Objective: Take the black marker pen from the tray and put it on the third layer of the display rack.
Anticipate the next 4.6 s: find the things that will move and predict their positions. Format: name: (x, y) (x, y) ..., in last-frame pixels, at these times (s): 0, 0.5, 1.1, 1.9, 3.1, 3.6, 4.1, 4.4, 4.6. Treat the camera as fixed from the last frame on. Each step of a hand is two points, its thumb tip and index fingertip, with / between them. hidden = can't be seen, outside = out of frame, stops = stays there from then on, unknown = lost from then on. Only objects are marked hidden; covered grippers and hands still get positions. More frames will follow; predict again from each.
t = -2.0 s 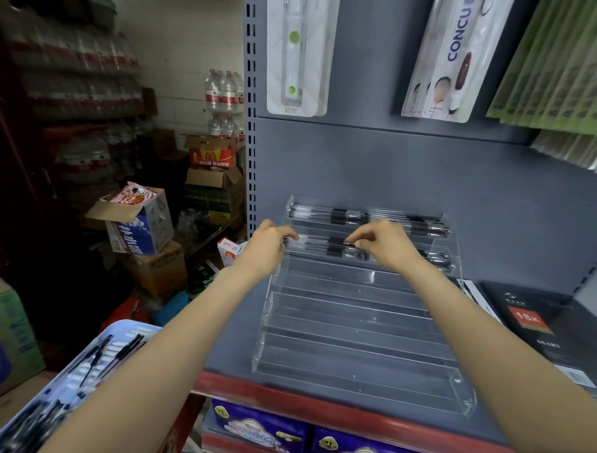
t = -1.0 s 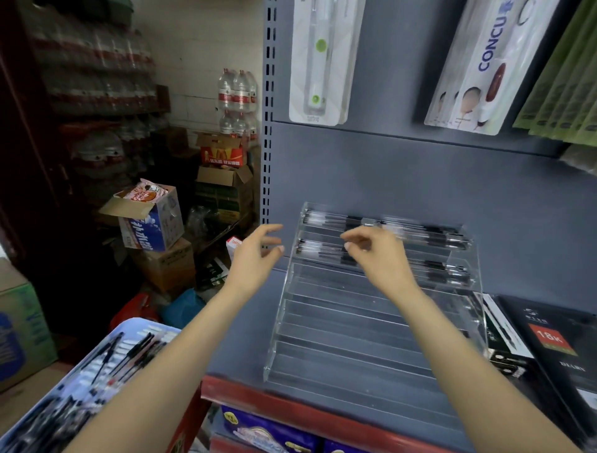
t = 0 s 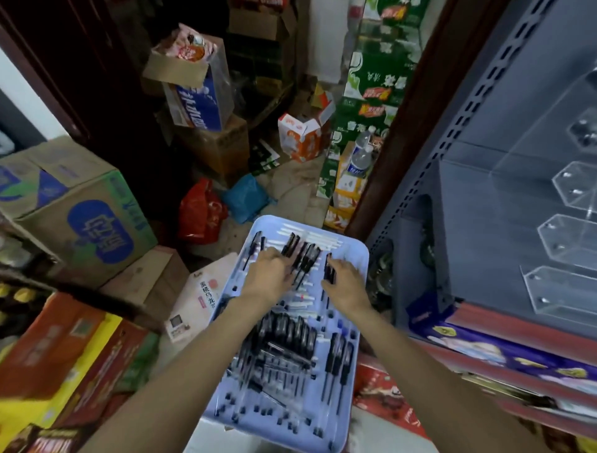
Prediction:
pair of black capped clear pens: (305, 265) (310, 267) (295, 261) (494, 180) outside outside outside outside outside
black capped clear pen: (329, 275) (330, 274) (329, 277) outside outside outside outside outside hidden
left hand: (289, 277)/(282, 277) (311, 277)/(293, 278) (296, 262)/(289, 278) (500, 211)/(494, 223) outside outside outside outside outside
right hand: (322, 279)/(330, 254) (323, 279)/(337, 274) (315, 277)/(328, 289) (556, 210)/(563, 208) outside outside outside outside outside

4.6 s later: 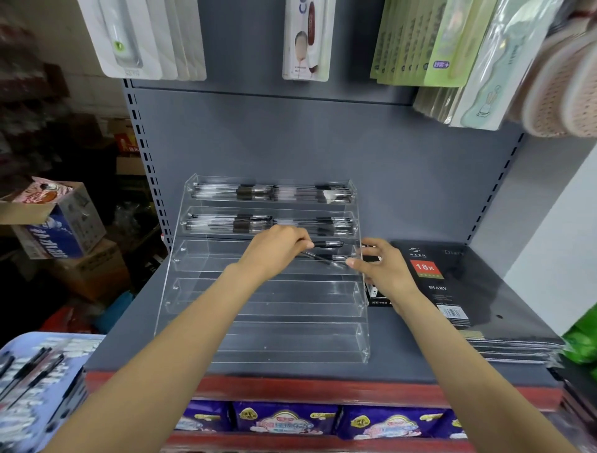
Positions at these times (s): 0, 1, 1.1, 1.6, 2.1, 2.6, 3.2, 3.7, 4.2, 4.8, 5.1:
pair of black capped clear pens: (315, 248) (306, 246) (300, 244) (323, 261) (313, 261) (310, 259) hidden hidden hidden hidden hidden
black capped clear pen: hidden hidden hidden hidden hidden hidden hidden (6, 383) (29, 376) (22, 297) (123, 263)
black capped clear pen: hidden hidden hidden hidden hidden hidden hidden (48, 393) (42, 379) (27, 299) (127, 274)
left hand: (310, 239)/(308, 243) (310, 249)/(298, 262) (307, 248)/(294, 257) (315, 257)/(314, 259) (278, 254)/(272, 266) (273, 253)/(273, 255) outside outside (19, 381)/(4, 395) (14, 319)/(17, 313) (114, 278)/(107, 280)
right hand: (347, 258)/(360, 239) (347, 257)/(359, 241) (347, 257)/(357, 242) (347, 257)/(357, 242) (347, 258)/(358, 242) (347, 251)/(369, 226) (16, 365)/(23, 352) (43, 416)/(53, 406) (49, 388)/(36, 400) (29, 305)/(14, 309) (154, 270)/(150, 270)

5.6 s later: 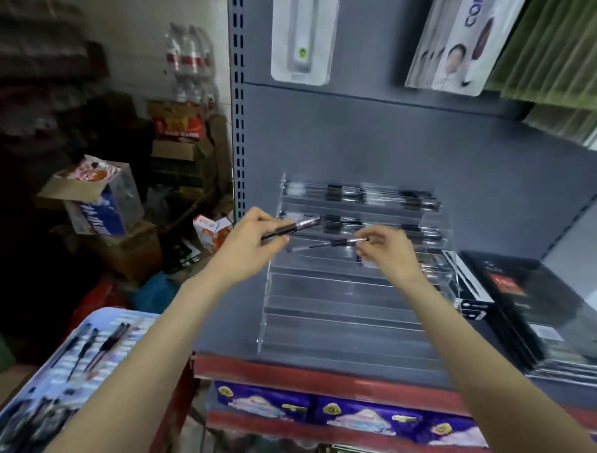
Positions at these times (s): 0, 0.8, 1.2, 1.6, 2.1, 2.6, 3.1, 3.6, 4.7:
black capped clear pen: (284, 230) (346, 238) (412, 265) (419, 269) hidden hidden hidden hidden hidden
black capped clear pen: (331, 244) (323, 250) (319, 253) (319, 253) (319, 253) hidden hidden hidden hidden
black capped clear pen: (70, 346) (70, 346) (70, 346) (70, 346) (70, 346) (70, 346) (70, 346) (75, 344) (153, 255)
black capped clear pen: hidden hidden hidden hidden hidden hidden (86, 347) (100, 343) (158, 277)
left hand: (288, 232)/(291, 215) (351, 245)/(355, 226) (394, 257)/(399, 258) (411, 268)/(407, 271) (395, 254)/(398, 257) (111, 318)/(118, 317) (29, 365)/(27, 370) (58, 360)/(53, 362) (122, 270)/(134, 266)
right hand: (358, 242)/(355, 238) (372, 237)/(369, 235) (451, 267)/(469, 244) (451, 273)/(449, 251) (420, 272)/(424, 253) (144, 316)/(137, 307) (75, 361)/(94, 342) (88, 350)/(105, 349) (147, 277)/(142, 274)

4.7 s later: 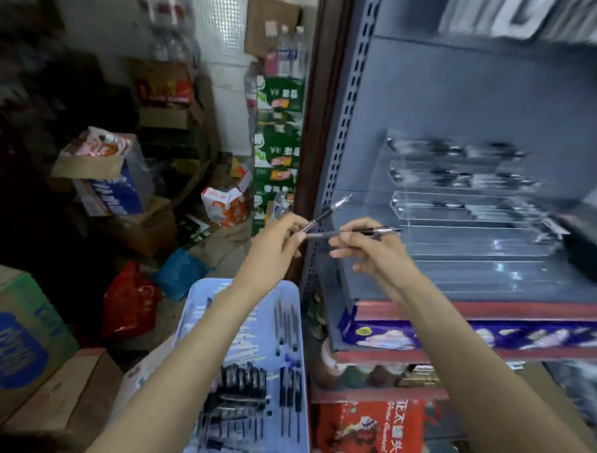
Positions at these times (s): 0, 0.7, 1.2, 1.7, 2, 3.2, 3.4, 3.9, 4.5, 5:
black capped clear pen: (322, 216) (487, 195) (491, 187) (496, 189) (482, 182) (445, 204) (459, 204) hidden hidden hidden
black capped clear pen: (353, 233) (514, 204) (510, 209) (509, 211) hidden hidden hidden hidden hidden hidden
black capped clear pen: (206, 320) (206, 320) (206, 320) (206, 320) (206, 320) (206, 320) (206, 320) (206, 318) (206, 317) (203, 300)
black capped clear pen: hidden (250, 314) (250, 314) (250, 314) (250, 314) (250, 314) (250, 314) (236, 315) (222, 316) (212, 311)
left hand: (303, 231)/(309, 226) (479, 203)/(477, 203) (482, 195)/(480, 198) (482, 198)/(482, 199) (476, 187)/(470, 185) (436, 199)/(432, 196) (451, 193)/(448, 186) (242, 267)/(249, 267) (200, 330)/(199, 335) (189, 322)/(193, 327)
right hand: (340, 234)/(343, 230) (527, 205)/(528, 197) (546, 213)/(543, 197) (544, 212)/(540, 195) (545, 201)/(551, 179) (491, 210)/(488, 208) (477, 204)/(474, 198) (293, 253)/(284, 252) (221, 320)/(226, 313) (211, 313)/(220, 321)

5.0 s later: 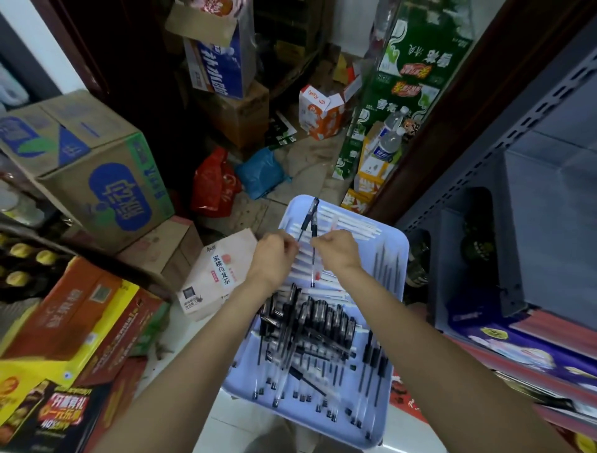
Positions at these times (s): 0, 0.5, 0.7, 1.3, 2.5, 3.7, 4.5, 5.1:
black capped clear pen: (306, 222) (416, 161) (570, 152) outside outside outside hidden hidden
black capped clear pen: (314, 238) (485, 193) outside outside outside hidden hidden hidden
left hand: (290, 242)/(292, 248) (431, 189)/(414, 201) (591, 191)/(587, 200) outside outside outside outside (341, 331)/(338, 304)
right hand: (313, 240)/(324, 254) (489, 188)/(485, 189) outside outside outside outside outside (380, 338)/(376, 314)

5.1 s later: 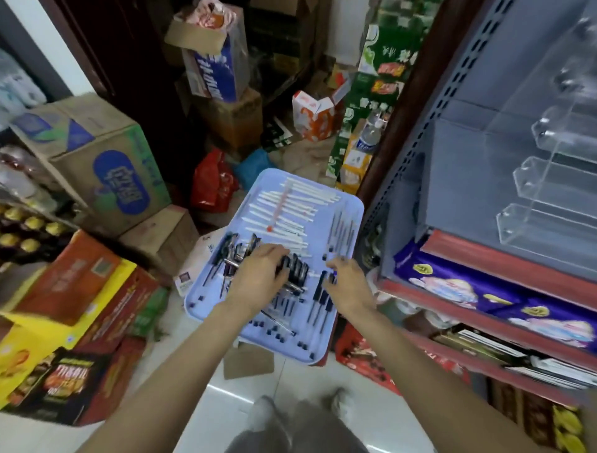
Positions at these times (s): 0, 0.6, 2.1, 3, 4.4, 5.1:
black capped clear pen: hidden (294, 283) (529, 116) outside hidden hidden
black capped clear pen: (316, 295) (314, 287) outside outside outside outside
left hand: (287, 265)/(288, 246) (301, 286)/(299, 256) (528, 117)/(557, 86) outside outside outside
right hand: (326, 277)/(326, 260) (323, 281)/(319, 260) outside outside outside outside

